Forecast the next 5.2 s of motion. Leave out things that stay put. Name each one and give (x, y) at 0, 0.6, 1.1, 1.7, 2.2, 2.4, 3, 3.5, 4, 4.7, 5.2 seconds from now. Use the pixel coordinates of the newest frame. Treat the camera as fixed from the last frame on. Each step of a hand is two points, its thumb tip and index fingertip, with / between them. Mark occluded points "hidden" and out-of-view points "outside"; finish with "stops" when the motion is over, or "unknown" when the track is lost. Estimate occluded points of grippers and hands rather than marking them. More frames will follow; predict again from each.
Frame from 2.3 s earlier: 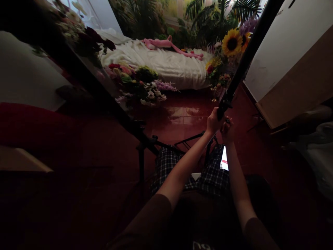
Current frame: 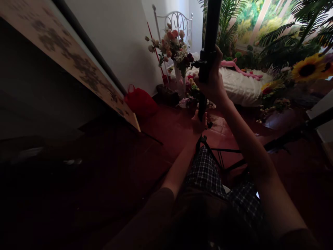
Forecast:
black light stand: (284, 140) (284, 140) (284, 140) (284, 140) (284, 140) (284, 140) (284, 140) (284, 140) (284, 140) (311, 133) (313, 134)
black light stand: (203, 103) (204, 101) (203, 103) (203, 104) (203, 103) (203, 104) (203, 103) (203, 114) stops
right hand: (195, 75)/(211, 43) (198, 108)/(203, 97) (198, 117)/(205, 103) (212, 131)/(209, 120) (208, 126)/(211, 120) (208, 125)/(211, 124) (224, 130)/(220, 133) (282, 154)/(277, 155) (287, 158)/(281, 157) (295, 153)/(283, 149) (289, 148)/(283, 148)

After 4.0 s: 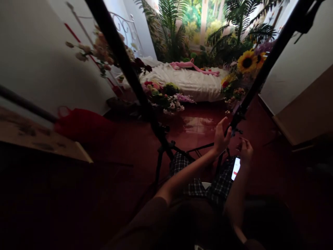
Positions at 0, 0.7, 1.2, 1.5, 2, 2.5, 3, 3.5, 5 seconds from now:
black light stand: (242, 110) (239, 113) (239, 113) (239, 113) (240, 112) (239, 114) (239, 115) (239, 115) (238, 118)
left hand: (232, 128)/(228, 118) (236, 125)/(233, 123) stops
right hand: (242, 138)/(240, 139) (246, 132)/(239, 131) (241, 130)/(238, 131) (241, 130)/(241, 130) (226, 118)/(232, 113) (236, 98)/(237, 101) (242, 98)/(250, 93) (241, 130)/(242, 128) (243, 130)/(241, 134)

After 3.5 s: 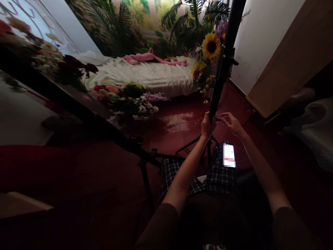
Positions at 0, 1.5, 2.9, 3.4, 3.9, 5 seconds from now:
black light stand: (214, 104) (214, 107) (209, 118) stops
black light stand: (118, 136) (118, 136) (111, 131) (109, 131) (109, 130) (98, 132)
left hand: (214, 116)/(212, 113) (214, 118)/(211, 113) (110, 143)/(124, 137) (121, 138)/(126, 138) (120, 139)/(125, 136) (117, 140)/(124, 137)
right hand: (220, 119)/(220, 116) (221, 118)/(221, 122) (151, 140)/(145, 150) (136, 136)/(138, 140) (144, 138)/(140, 137) (56, 105)/(61, 96)

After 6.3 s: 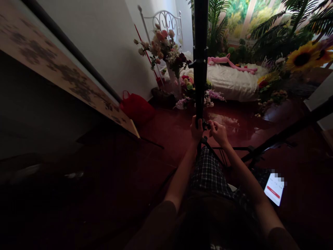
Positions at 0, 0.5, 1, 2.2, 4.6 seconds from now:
black light stand: (281, 137) (281, 137) (281, 137) (292, 125) (298, 123)
left hand: (200, 119)/(201, 118) (200, 119)/(201, 117) (216, 145)/(211, 138) (284, 136)/(281, 133) (280, 139)/(278, 135)
right hand: (209, 121)/(209, 130) (221, 126)/(217, 133) (276, 144)/(269, 145) (293, 138)/(285, 143) (278, 121)/(286, 112)

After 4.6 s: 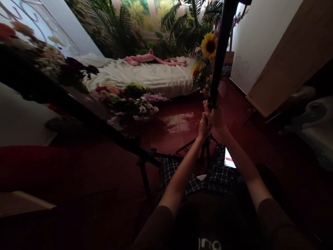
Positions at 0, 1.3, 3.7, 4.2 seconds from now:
black light stand: (213, 101) (212, 103) (209, 109) (209, 109)
black light stand: (115, 136) (115, 136) (103, 127) (106, 126)
left hand: (212, 119)/(210, 116) (212, 117)/(210, 115) (97, 126)/(112, 128) (102, 129)/(118, 129)
right hand: (199, 106)/(203, 95) (219, 114)/(217, 116) (192, 139)/(197, 147) (140, 138)/(133, 145)

